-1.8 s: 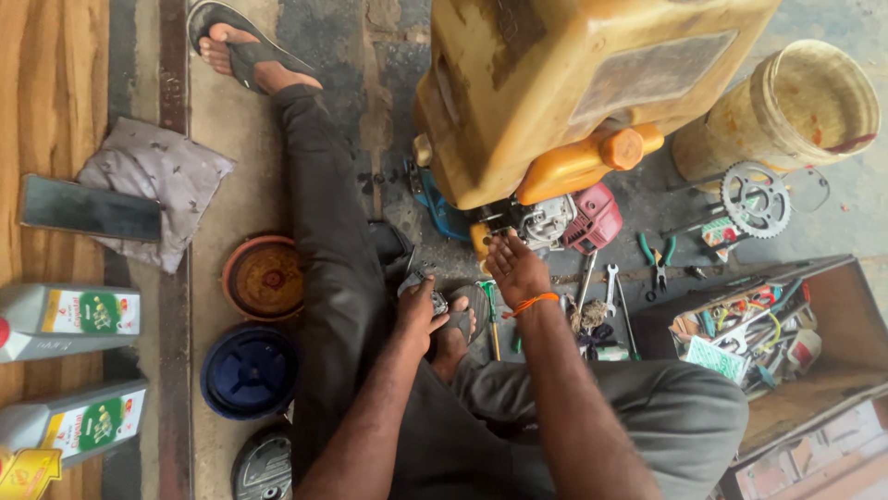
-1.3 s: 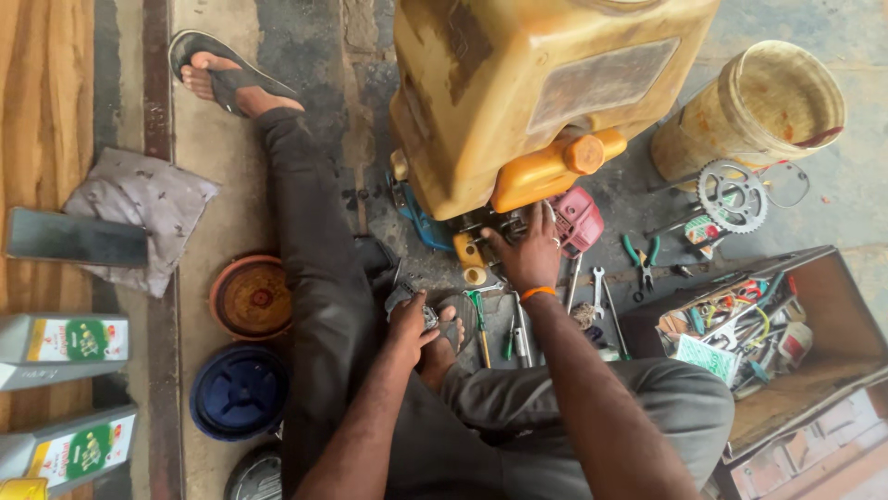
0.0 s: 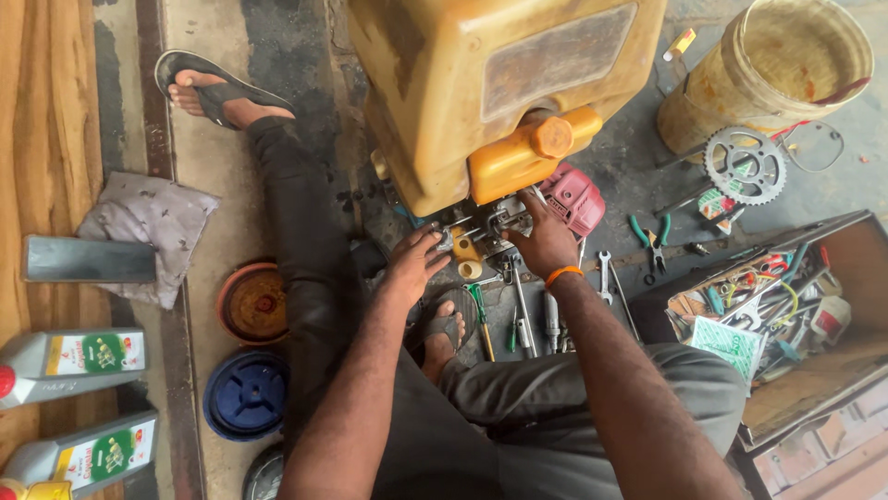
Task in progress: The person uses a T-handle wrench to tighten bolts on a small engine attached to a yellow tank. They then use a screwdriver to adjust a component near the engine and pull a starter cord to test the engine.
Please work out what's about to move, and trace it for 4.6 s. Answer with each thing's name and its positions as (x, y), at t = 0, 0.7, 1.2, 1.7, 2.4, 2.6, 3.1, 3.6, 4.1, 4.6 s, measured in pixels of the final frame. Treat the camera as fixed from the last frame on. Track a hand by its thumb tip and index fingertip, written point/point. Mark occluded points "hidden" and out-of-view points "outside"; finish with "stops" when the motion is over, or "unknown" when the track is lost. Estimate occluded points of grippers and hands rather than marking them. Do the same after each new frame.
small metal carburetor: (440, 239) (432, 242) (423, 271) (438, 245) (443, 240) (443, 241) (447, 242) (457, 239) (458, 233) (465, 232)
left hand: (439, 233)/(439, 222) (415, 237)/(428, 231) (408, 256)/(419, 255) (431, 231)/(438, 228) (433, 226)/(439, 225) (434, 225)/(439, 224) (439, 221)/(442, 229) (457, 214)/(456, 221) (463, 223)/(465, 223) (473, 220)/(471, 219)
right hand: (502, 233)/(521, 184) (495, 236)/(514, 189) (501, 235)/(520, 190) (502, 235)/(522, 189) (498, 239)/(516, 195) (497, 240)/(515, 196) (500, 240)/(518, 196) (495, 242)/(519, 196) (478, 236)/(532, 186) (479, 240)/(531, 190)

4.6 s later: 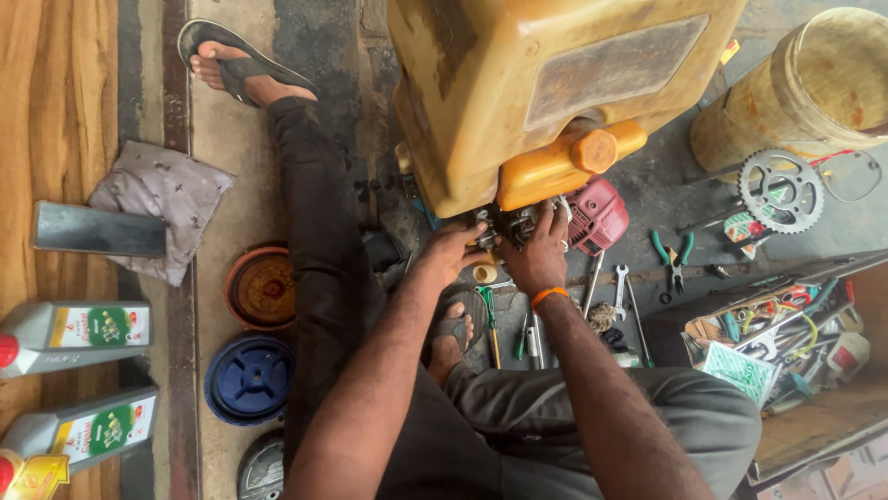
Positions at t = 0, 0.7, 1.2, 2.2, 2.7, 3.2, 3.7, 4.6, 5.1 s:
black plastic air filter housing: hidden (404, 292) (404, 292) (410, 288) (422, 294) (444, 290) (435, 273) (438, 245) (446, 243)
left hand: (489, 218)/(486, 216) (482, 213)/(480, 219) (484, 222)/(483, 237) (414, 292)/(387, 286) (431, 281)/(418, 288) (434, 280)/(438, 283) (410, 251)/(436, 266) (417, 224)/(440, 240) (425, 223)/(443, 238)
right hand: (494, 239)/(552, 193) (504, 254)/(556, 190) (504, 250)/(550, 183) (517, 255)/(543, 201) (499, 288)/(504, 273) (466, 296)/(458, 290) (458, 290)/(454, 298) (452, 300)/(451, 302) (453, 301)/(454, 302)

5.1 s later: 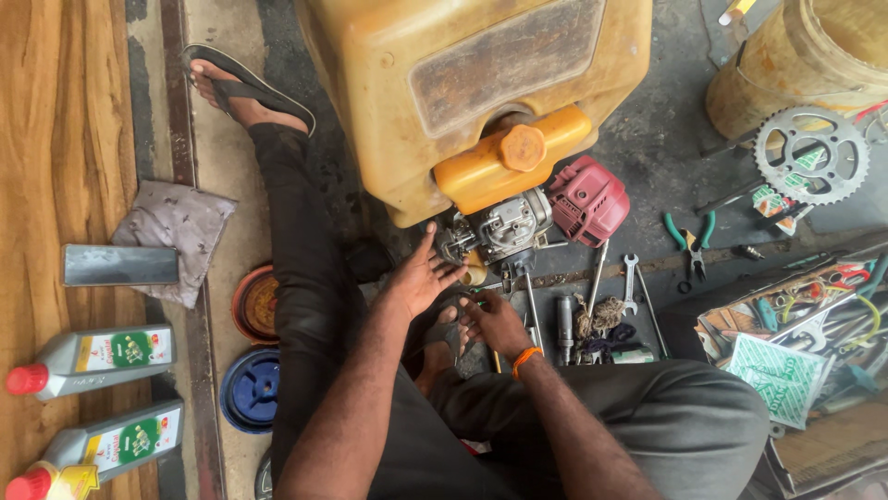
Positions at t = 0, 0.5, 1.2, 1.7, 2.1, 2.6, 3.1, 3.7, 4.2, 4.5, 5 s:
black plastic air filter housing: (450, 244) (459, 243) (473, 237) (474, 236) (477, 235) (475, 236) (472, 237) (473, 233) (470, 234) (470, 237) (459, 241)
left hand: (428, 226)/(452, 238) (444, 229)/(455, 236) (478, 218)/(484, 239) (483, 217)/(484, 244) (484, 216)/(493, 235) (489, 235)/(493, 244) (492, 242)/(498, 245) (495, 232)/(499, 236) (501, 237)/(504, 237) (490, 230)/(488, 236) (435, 265)/(433, 265)
right hand: (464, 302)/(469, 302) (482, 275)/(481, 274) (504, 236)/(501, 245) (505, 241)/(504, 249) (512, 246)/(514, 254) (516, 249)/(525, 235) (518, 245)/(526, 240) (513, 233)/(511, 239) (524, 233)/(522, 246) (525, 265)/(521, 266) (517, 385)/(523, 380)

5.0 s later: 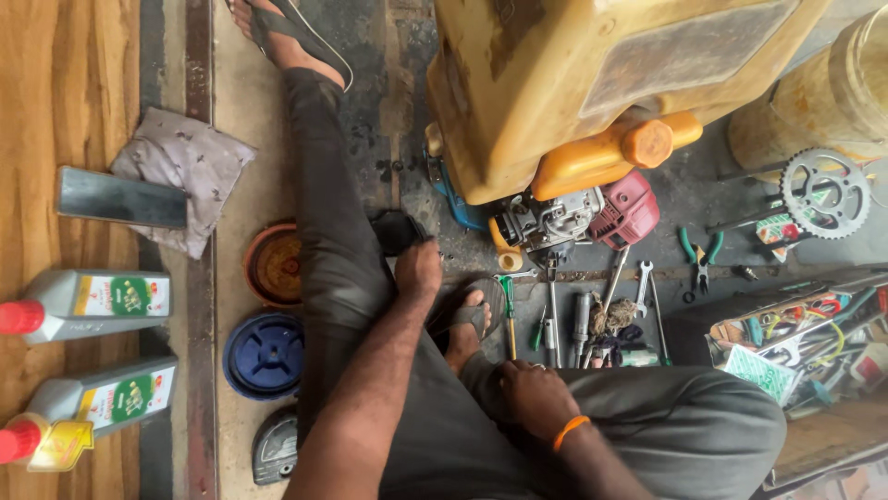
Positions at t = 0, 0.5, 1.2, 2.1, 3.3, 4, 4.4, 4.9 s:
left hand: (438, 246)/(434, 246) (445, 253)/(445, 251) (462, 248)/(457, 249) (486, 312)/(485, 308) (478, 275)/(473, 284) (482, 275)/(476, 283) (487, 269)/(479, 276) (489, 269)/(484, 276)
right hand: (511, 372)/(514, 368) (499, 377)/(510, 380) (497, 377)/(509, 380) (500, 319)/(494, 312) (576, 203)/(580, 198) (568, 201)/(587, 204) (566, 199)/(587, 198) (572, 197)/(594, 194)

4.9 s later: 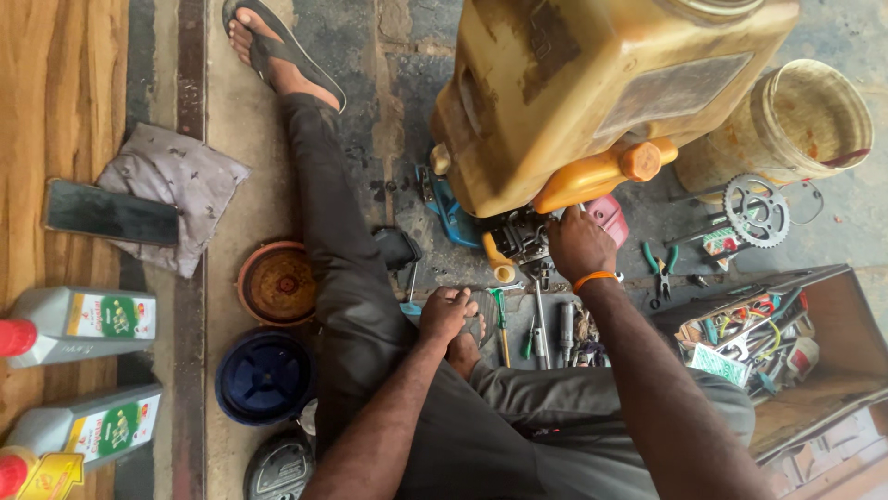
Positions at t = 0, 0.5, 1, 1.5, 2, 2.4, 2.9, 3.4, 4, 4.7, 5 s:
T-handle wrench with teal grip: (411, 294) (411, 294) (411, 294) (411, 294) (411, 294) (411, 294) (388, 275) (383, 284) (415, 281) (485, 316) (523, 317)
left hand: (469, 289)/(463, 296) (468, 290)/(462, 298) (466, 290)/(459, 296) (463, 289)/(457, 296) (451, 288)/(446, 298) (353, 268)/(332, 250) (399, 295)/(396, 288) (400, 299)/(399, 304) (419, 296)/(411, 278) (488, 325)/(477, 303) (371, 290)/(369, 263)
right hand: (549, 218)/(566, 216) (550, 216)/(565, 218) (553, 219)/(565, 226) (547, 215)/(563, 216) (546, 224)/(560, 232) (514, 328)/(520, 316) (472, 413)/(472, 374) (465, 403)/(470, 369) (467, 395)/(481, 376) (484, 344)/(489, 309) (514, 319)/(518, 298)

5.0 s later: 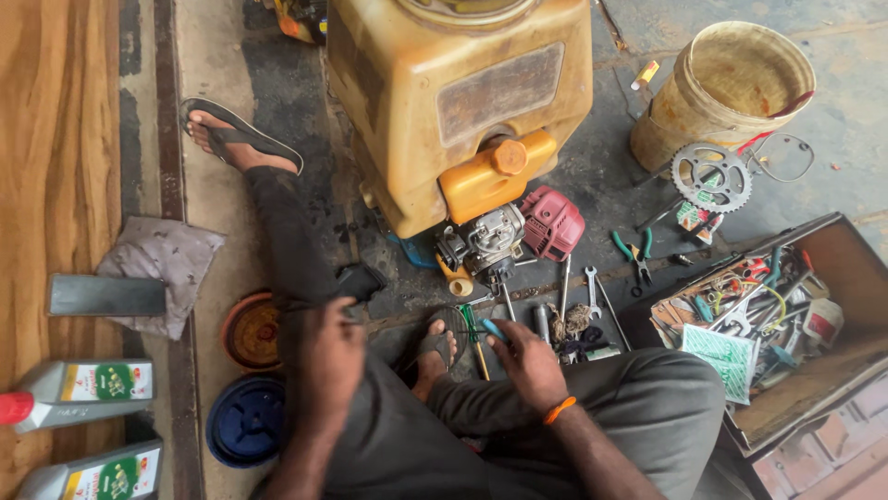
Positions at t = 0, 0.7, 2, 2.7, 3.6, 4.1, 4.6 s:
T-handle wrench with teal grip: (493, 329) (518, 216) (529, 210) (529, 214) (531, 201) (525, 207) (531, 200)
left hand: (353, 328)/(348, 303) (369, 350)/(295, 337) (190, 313)/(144, 281) (261, 295)/(236, 296) (415, 309)/(403, 308) stops
right hand: (491, 333)/(494, 312) (530, 226)/(533, 206) (543, 225)/(540, 195) (531, 216)/(538, 189) (532, 200)/(545, 187) (524, 206)/(529, 190) (536, 196)/(551, 186)

